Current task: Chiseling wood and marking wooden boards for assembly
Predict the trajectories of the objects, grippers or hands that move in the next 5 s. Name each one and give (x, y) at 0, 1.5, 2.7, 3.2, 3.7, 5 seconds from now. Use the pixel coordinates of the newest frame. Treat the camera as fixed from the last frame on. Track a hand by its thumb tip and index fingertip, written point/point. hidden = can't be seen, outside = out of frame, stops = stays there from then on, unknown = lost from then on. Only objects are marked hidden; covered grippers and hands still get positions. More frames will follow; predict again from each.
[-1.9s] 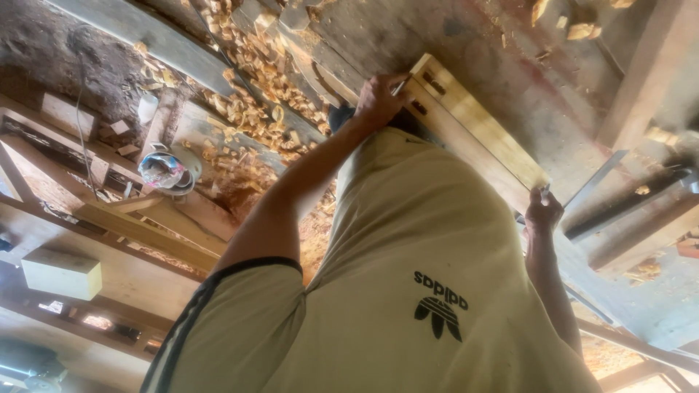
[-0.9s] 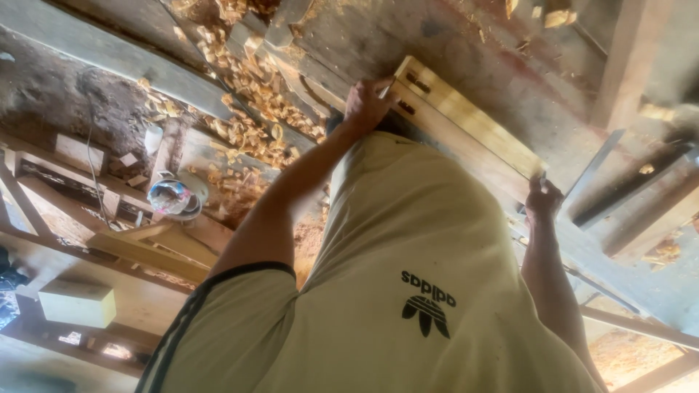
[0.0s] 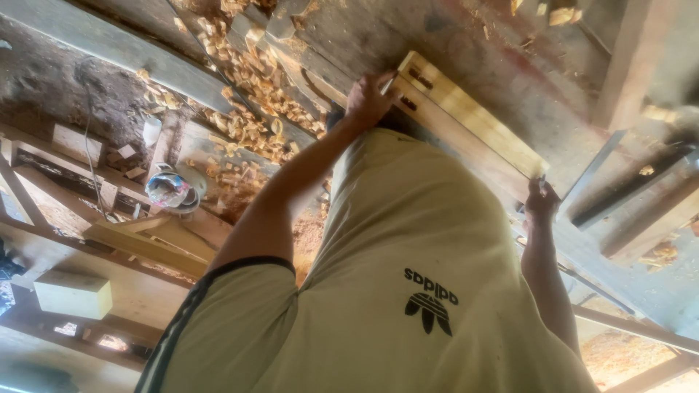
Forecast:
pale yellow mortised board: (476, 116) (493, 130) (516, 150) (510, 138) (501, 133) (488, 129)
pinkish-brown mortised board: (467, 141) (481, 154) (509, 174) (495, 158) (487, 153) (478, 151)
metal try square: (587, 179) (587, 190) (594, 250) (569, 185) (562, 184) (553, 187)
marking pen: (542, 188) (571, 219) (548, 284) (525, 213) stops
left hand: (399, 89)/(392, 71) (449, 164)/(504, 114) (635, 156)/(612, 120) (491, 206)/(543, 186) (491, 194)/(541, 184) (482, 192)/(533, 182)
right hand: (536, 175)/(535, 180) (560, 217)/(558, 221) (542, 270)/(529, 271) (519, 204)/(507, 205) (526, 203)/(516, 201) (526, 205)/(516, 205)

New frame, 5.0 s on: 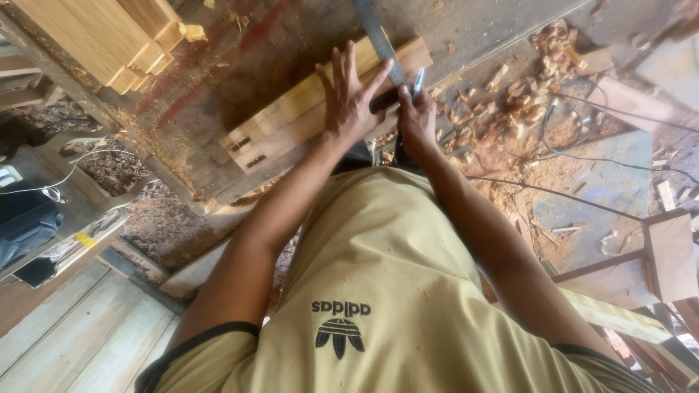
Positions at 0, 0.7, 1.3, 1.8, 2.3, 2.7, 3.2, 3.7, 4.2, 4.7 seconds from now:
pale yellow mortised board: (300, 98) (297, 97) (285, 102) (282, 106) (281, 106) (282, 107) (296, 97) (273, 69) (249, 40) (448, 78)
metal try square: (386, 51) (385, 50) (386, 43) (386, 45) (387, 47) (387, 40) (435, 19) (515, 20) outside outside
marking pen: (418, 83) (428, 79) (405, 67) (399, 72) (399, 63) (444, 106) (447, 86) (497, 105) (512, 11) (475, 84)
left hand: (391, 107)/(389, 57) (395, 111)/(389, 57) (391, 114)/(383, 48) (388, 113)/(381, 48) (389, 109)/(380, 50) (388, 107)/(380, 50) (331, 102)/(302, 67) unknown
right hand: (403, 87)/(399, 98) (421, 84)/(413, 96) (424, 80)/(416, 75) (408, 90)/(403, 80) (413, 80)/(406, 70) (435, 103)/(437, 113) (431, 91)/(429, 102) (479, 95)/(474, 95) (491, 27)/(504, 17) (436, 92)/(466, 78)

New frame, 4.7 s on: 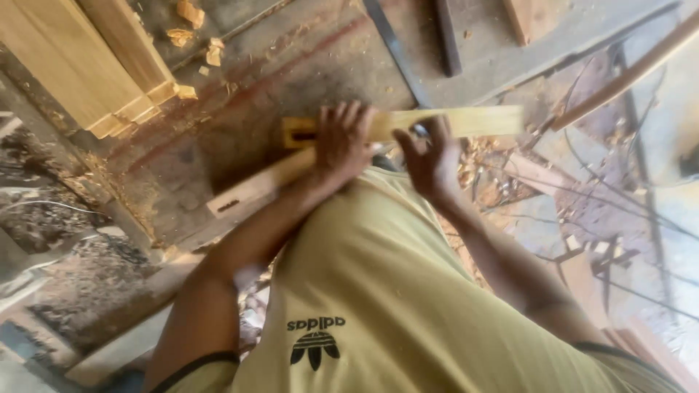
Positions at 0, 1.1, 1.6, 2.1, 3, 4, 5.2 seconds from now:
pale yellow mortised board: (400, 126) (507, 360) (494, 342) hidden hidden hidden hidden
pinkish-brown mortised board: (297, 167) (330, 162) (322, 139) (310, 155) (303, 143) (288, 143) (290, 142)
metal try square: (401, 60) (401, 60) (401, 60) (401, 60) (461, 104) (356, 124) (358, 127)
marking pen: (419, 131) (505, 369) (495, 288) (485, 198) (473, 147) (380, 149) (363, 107)
left hand: (367, 145)/(371, 115) (354, 205)/(355, 188) (318, 181)/(307, 145) (299, 162)/(284, 144) (308, 154)/(302, 128) (329, 105)/(328, 96) (336, 118)/(330, 96)
right hand: (392, 135)/(413, 127) (509, 365)/(500, 352) (505, 324)/(521, 333) (483, 205)/(483, 206) (448, 143)/(456, 130) (366, 150)/(375, 161) (381, 123)/(372, 118)

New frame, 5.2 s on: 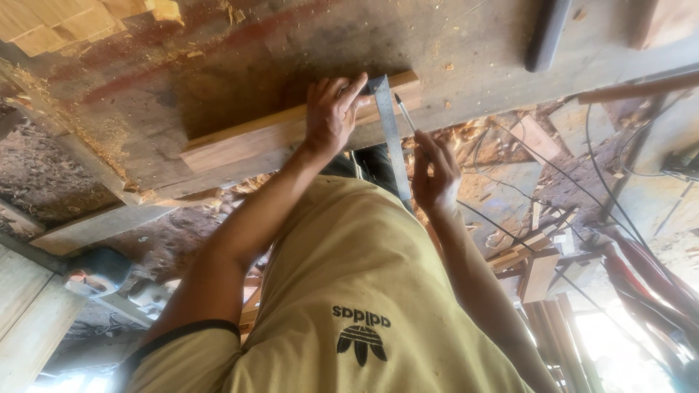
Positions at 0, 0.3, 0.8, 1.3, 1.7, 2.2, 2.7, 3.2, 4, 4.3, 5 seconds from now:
pinkish-brown mortised board: (300, 123) (300, 124) (300, 124) (298, 127) (298, 130) (297, 129) (287, 131) (302, 130) (317, 106) (312, 106) (301, 114)
pinkish-brown mortised board: outside outside outside outside outside outside (247, 11) (266, 124) (286, 115) (274, 117) (253, 121)
metal try square: (389, 120) (388, 120) (389, 120) (387, 124) (457, 76) (449, 57) stops
marking pen: (407, 117) (404, 116) (405, 119) (423, 140) (464, 120) outside outside (453, 79) (443, 113) (435, 121) (419, 125)
left hand: (363, 99)/(364, 76) (363, 99)/(364, 76) (363, 99)/(363, 78) (360, 102)/(354, 83) (332, 153)/(312, 93) (290, 149)/(262, 125) (248, 198)/(213, 202) (176, 151)/(186, 152) (200, 164)/(193, 160) (200, 161)/(186, 148) (193, 155)/(181, 143)
right hand: (424, 145)/(416, 138) (420, 143)/(412, 136) (421, 146)/(412, 139) (422, 152)/(420, 148) (443, 116)/(453, 115) outside (358, 35)/outside (364, 76)/(381, 43) (436, 64)/(444, 58) (434, 65)/(436, 80) (422, 78)/(419, 91)

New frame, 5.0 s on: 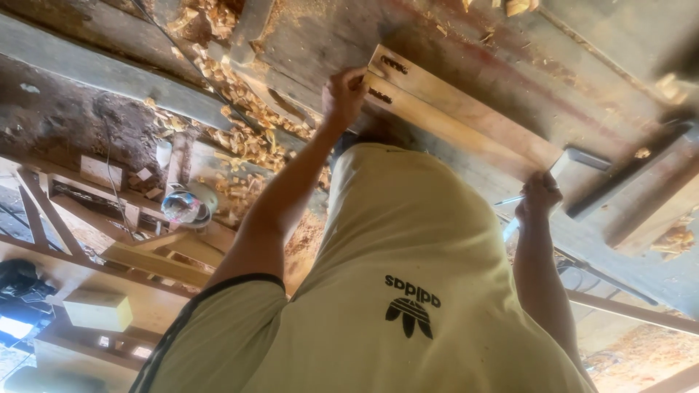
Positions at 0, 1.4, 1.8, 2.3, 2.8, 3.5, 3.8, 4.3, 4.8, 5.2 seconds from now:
pinkish-brown mortised board: (450, 131) (448, 130) (452, 133) (463, 139) (471, 137) (490, 156) (492, 154) (492, 157) (472, 143) (467, 142)
pinkish-brown mortised board: (467, 107) (464, 105) (467, 107) (484, 120) (492, 117) (506, 134) (507, 132) (508, 137) (486, 122) (483, 121)
metal try square: (559, 166) (559, 166) (559, 166) (559, 166) (559, 166) (553, 185) (569, 220) (589, 218) (524, 159) (524, 160)
marking pen: (510, 201) (510, 201) (509, 203) (517, 217) (540, 238) (621, 195) (608, 248) (582, 267) (483, 212) (488, 213)
left hand: (364, 83)/(366, 67) (364, 82)/(367, 66) (364, 82)/(367, 68) (408, 114)/(401, 61) (465, 141)/(517, 112) (531, 240)/(565, 227) (523, 172)/(541, 126) (514, 193)/(539, 143) (481, 181)/(535, 171) (482, 171)/(532, 166)
right hand: (535, 175)/(538, 181) (531, 178)/(536, 175) (531, 176)/(538, 178) (543, 183)/(551, 179) (545, 201)/(547, 201) (593, 170)/(595, 157) (596, 228)/(593, 210) (574, 248)/(570, 253) (511, 187)/(503, 190) (521, 188)/(511, 187)

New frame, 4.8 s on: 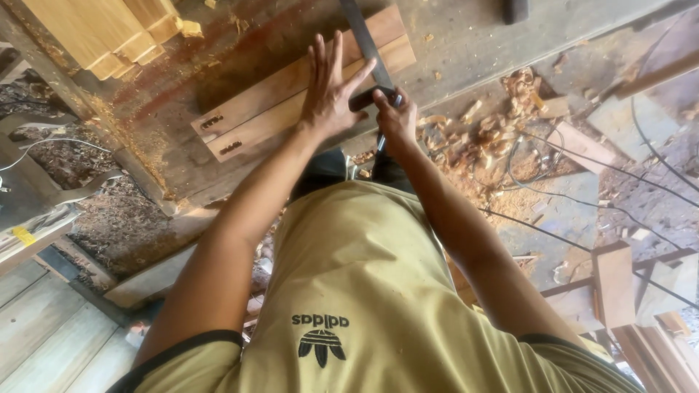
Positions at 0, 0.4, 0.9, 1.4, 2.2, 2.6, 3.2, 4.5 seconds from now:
pinkish-brown mortised board: (311, 100) (308, 103) (308, 103) (308, 103) (299, 107) stops
pinkish-brown mortised board: (297, 76) (296, 78) (297, 77) (297, 78) (285, 82) (289, 80) (290, 80) (283, 82)
marking pen: (383, 135) (383, 134) (383, 135) (383, 134) (435, 83) (428, 81) (420, 76) (369, 28)
left hand: (368, 107)/(374, 57) (357, 101)/(372, 54) (357, 102)/(372, 53) (356, 99)/(373, 54) (367, 103)/(371, 47) (367, 104)/(373, 47) (369, 102)/(372, 48) (365, 97)/(370, 44)
right hand: (374, 92)/(379, 98) (379, 84)/(377, 91) (382, 83)/(378, 91) (382, 82)/(378, 91) (455, 62)/(437, 75) (450, 67)/(432, 78) (440, 74)/(425, 73) (384, 48)/(376, 30)

